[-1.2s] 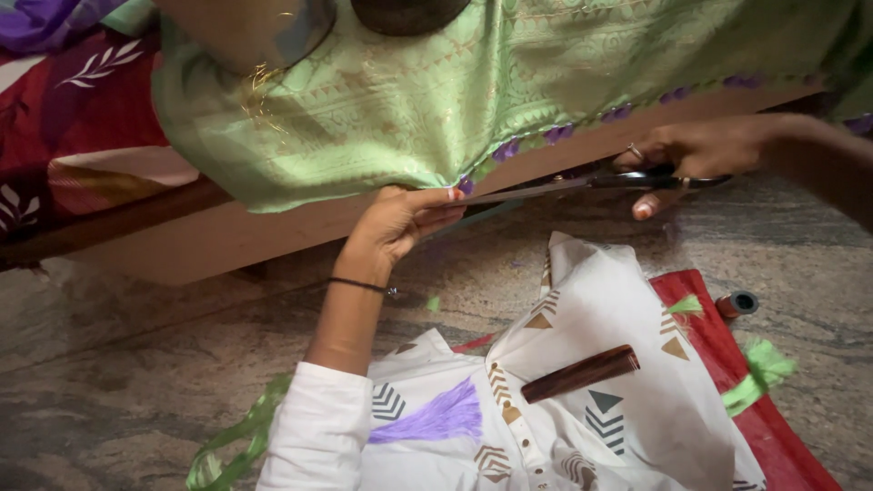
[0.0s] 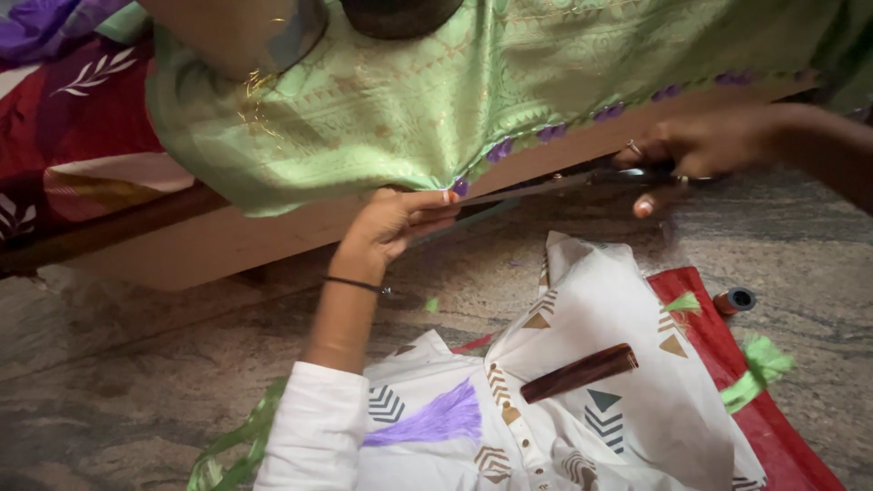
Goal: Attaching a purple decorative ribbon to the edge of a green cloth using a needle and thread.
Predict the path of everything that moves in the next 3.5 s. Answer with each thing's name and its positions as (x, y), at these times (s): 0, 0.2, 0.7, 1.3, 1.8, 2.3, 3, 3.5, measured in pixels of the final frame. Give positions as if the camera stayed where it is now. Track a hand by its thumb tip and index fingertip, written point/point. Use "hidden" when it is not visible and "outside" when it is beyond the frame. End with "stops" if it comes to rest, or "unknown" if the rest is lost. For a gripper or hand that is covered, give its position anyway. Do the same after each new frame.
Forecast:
black-handled scissors: (600, 177) (605, 193) (610, 400) (594, 410) stops
left hand: (444, 196)/(450, 196) (443, 194)/(450, 193) (440, 191)/(454, 193) (442, 200)/(454, 196) (444, 164)/(443, 143) (492, 199)/(451, 181) (470, 189)/(452, 175) (469, 168)/(458, 172)
right hand: (651, 194)/(629, 161) (645, 226)/(626, 188) (667, 432)/(662, 410) (457, 191)/(449, 187) (454, 185)/(444, 197) (486, 193)/(476, 188) (486, 183)/(480, 186) (497, 212)/(499, 218)

